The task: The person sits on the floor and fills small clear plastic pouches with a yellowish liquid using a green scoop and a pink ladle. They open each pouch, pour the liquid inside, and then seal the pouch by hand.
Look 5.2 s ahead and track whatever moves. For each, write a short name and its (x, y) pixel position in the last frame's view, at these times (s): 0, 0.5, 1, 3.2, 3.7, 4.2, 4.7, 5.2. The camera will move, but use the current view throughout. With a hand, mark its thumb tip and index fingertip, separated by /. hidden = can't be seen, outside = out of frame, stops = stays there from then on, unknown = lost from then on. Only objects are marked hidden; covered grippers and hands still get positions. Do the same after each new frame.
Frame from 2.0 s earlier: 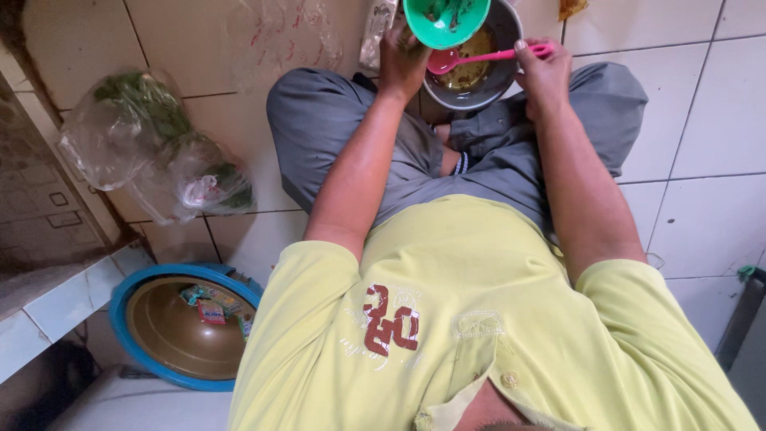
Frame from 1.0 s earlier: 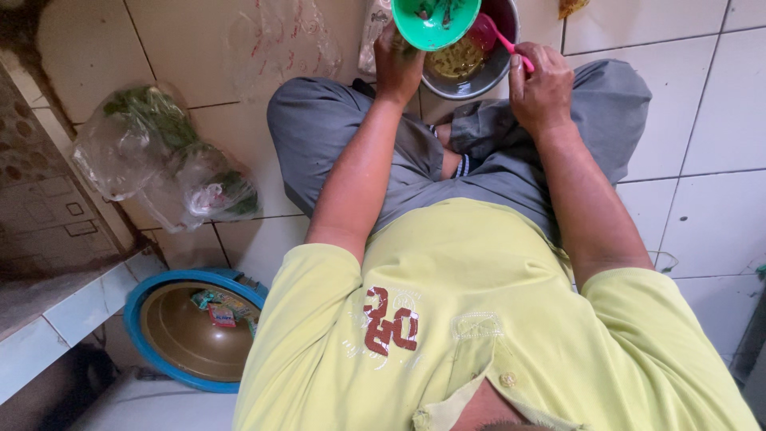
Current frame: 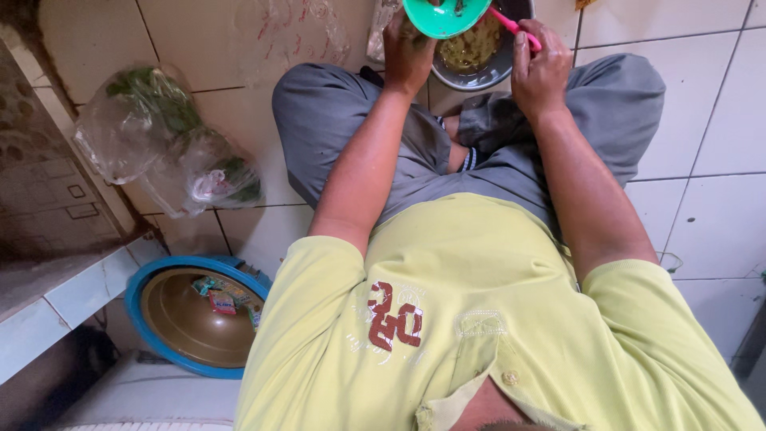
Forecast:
green plastic funnel scoop: (445, 13) (443, 16) (447, 21) (433, 10) (478, 20) (482, 17) (478, 11) outside
pink plastic ladle: (505, 22) (507, 41) (521, 30) (556, 40) (583, 13) (544, 38) (509, 55) (602, 9)
small clear plastic pouch: hidden hidden hidden (398, 22) (440, 45) (440, 40) (439, 34) (438, 28)
left hand: (442, 13)/(435, 4) (441, 18)/(435, 5) (442, 18)/(435, 9) (421, 2)/outside (463, 25)/outside (471, 29)/(469, 7) (468, 26)/(463, 2) (422, 7)/outside
right hand: (524, 35)/(523, 24) (531, 55)/(531, 48) (543, 53)/(542, 43) (632, 43)/(616, 44) (677, 35)/(654, 35) (589, 95)/(589, 75) (534, 115)/(537, 100) (659, 67)/(647, 49)

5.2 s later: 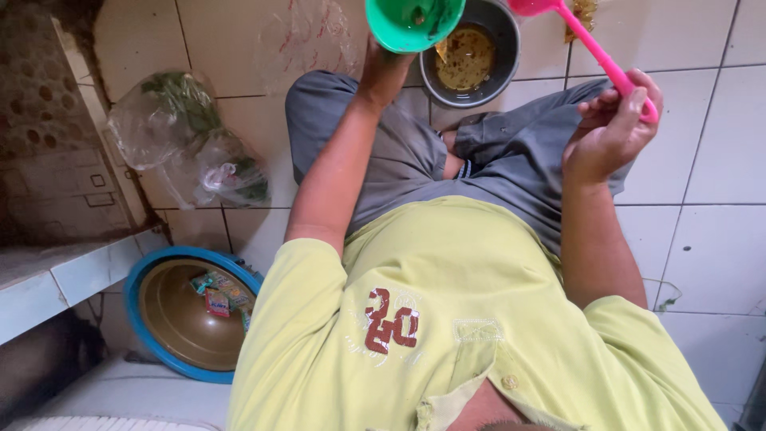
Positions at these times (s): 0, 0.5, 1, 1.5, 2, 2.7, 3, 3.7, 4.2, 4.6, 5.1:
green plastic funnel scoop: (414, 18) (373, 6) (444, 25) (453, 31) (461, 28) (466, 24) (483, 18) (466, 39) (473, 40) (475, 37) (460, 42)
pink plastic ladle: (586, 40) (490, 51) (499, 62) stops
small clear plastic pouch: (440, 50) (431, 57) (444, 68) (454, 76) (461, 82) (453, 83) (446, 53) (430, 39) (433, 43) (437, 47) (430, 48)
left hand: (427, 31)/(425, 15) (406, 38)/(429, 13) (438, 46)/(441, 35) (441, 50)/(440, 39) (442, 43)/(440, 24) (448, 45)/(449, 24) (449, 47)/(444, 35) (432, 32)/(433, 20) (429, 35)/(433, 26) (434, 44)/(438, 29) (431, 38)/(436, 29)
right hand: (639, 90)/(629, 75) (533, 52)/(524, 48) (529, 56)/(574, 33) (446, 128)/(482, 73) (457, 101)/(475, 63) (460, 87)/(461, 73) (497, 63)/(501, 57) (467, 79)/(473, 76) (475, 82)/(476, 81) (475, 79)/(474, 76) (470, 81)/(467, 77)

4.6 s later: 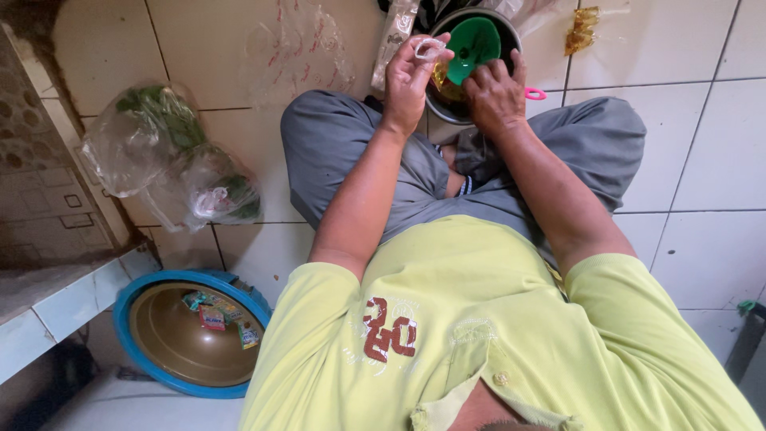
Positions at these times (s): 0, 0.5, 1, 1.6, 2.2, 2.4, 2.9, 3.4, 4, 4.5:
green plastic funnel scoop: (473, 47) (457, 51) (475, 72) stops
small clear plastic pouch: (436, 61) (429, 62) (452, 74) (486, 101) (513, 118) (506, 102) (526, 126) (516, 127) (509, 132) (511, 119)
left hand: (433, 58)/(436, 43) (430, 52)/(434, 42) (460, 73)/(461, 63) (476, 103)/(478, 96) (498, 126)/(508, 114) (494, 123)/(501, 114) (503, 135)/(518, 120) (499, 140)/(513, 129) (497, 132)/(506, 118) (500, 131)/(505, 121)
right hand: (472, 89)/(471, 85) (467, 92)/(463, 87) (492, 72)/(494, 61) (534, 81)/(529, 81) (514, 123)/(522, 118) (593, 105)/(602, 108) (560, 128)/(555, 121) (524, 153)/(530, 151) (518, 135)/(536, 121) (553, 134)/(577, 99)

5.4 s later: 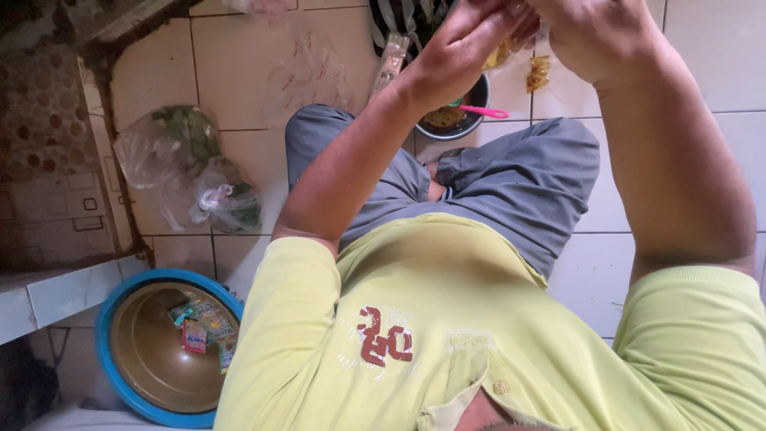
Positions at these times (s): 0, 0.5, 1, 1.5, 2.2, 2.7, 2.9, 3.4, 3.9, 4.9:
small clear plastic pouch: (503, 50) (530, 25) (512, 66) (513, 71) (504, 73) (489, 111) (495, 114) (495, 103) (485, 135) (489, 102)
left hand: (510, 15)/outside (523, 48)/(527, 37) (509, 71)/(511, 93) (509, 84)/(527, 80) (502, 97)/(528, 74) (494, 88)/(507, 92) (495, 102)/(507, 107) (496, 120)/(508, 108) (492, 134)/(509, 135) (478, 91)/(495, 90)
right hand: (549, 10)/(542, 13) (520, 23)/(503, 27) (557, 57)/(513, 26) (532, 44)/(513, 61) (506, 74)/(482, 50) (535, 77)/(527, 91) (535, 79)/(532, 95) (500, 109)/(495, 117) (514, 118)/(511, 132) (485, 120)/(484, 122)

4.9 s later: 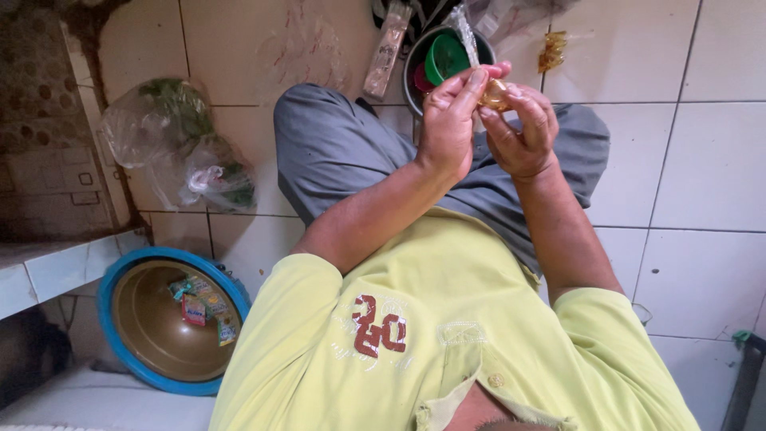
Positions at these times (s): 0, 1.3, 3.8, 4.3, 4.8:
small clear plastic pouch: (488, 86) (434, 115) (410, 91) (414, 96) (423, 89)
black and grey striped bag: (421, 12) (421, 12) hidden outside outside
left hand: (477, 74)/(496, 73) (429, 101)/(442, 97) (406, 84)/(416, 87) (409, 88)/(419, 91) (418, 73)/(430, 77)
right hand: (483, 105)/(480, 109) (444, 141)/(456, 111) unknown

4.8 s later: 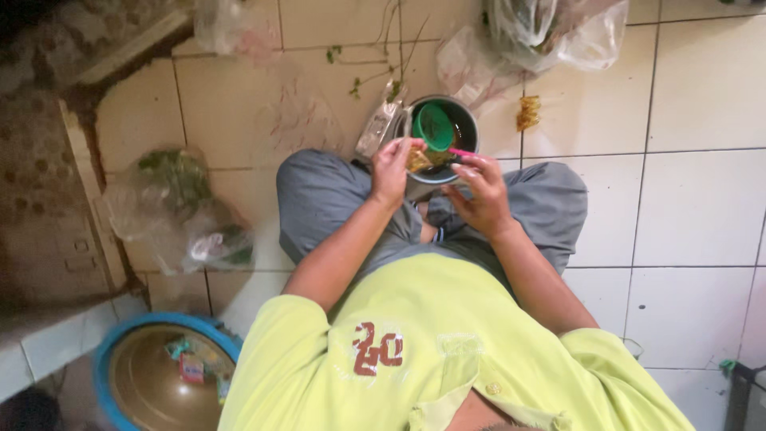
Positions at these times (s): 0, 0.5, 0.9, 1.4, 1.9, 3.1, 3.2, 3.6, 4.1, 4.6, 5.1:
small clear plastic pouch: (414, 153) (432, 173) (449, 189) (445, 200) (455, 189) (449, 223) (446, 230) (436, 218) (423, 189) (429, 166) (439, 183)
left hand: (408, 140)/(420, 142) (419, 162)/(431, 158) (436, 187)/(442, 191) (442, 204)/(438, 206) (449, 196)/(447, 189) (432, 221)/(438, 215) (432, 224)/(437, 218) (422, 216)/(423, 211) (420, 197)/(417, 196) (426, 178)/(425, 178) (439, 204)/(446, 198)
right hand: (457, 182)/(463, 168) (445, 181)/(453, 166) (451, 203)/(446, 190) (452, 204)/(457, 201) (466, 178)/(474, 182) (442, 197)/(439, 195) (442, 197)/(443, 193) (435, 199)/(441, 194) (427, 193)/(431, 192) (432, 180)/(431, 178) (442, 181)/(445, 177)

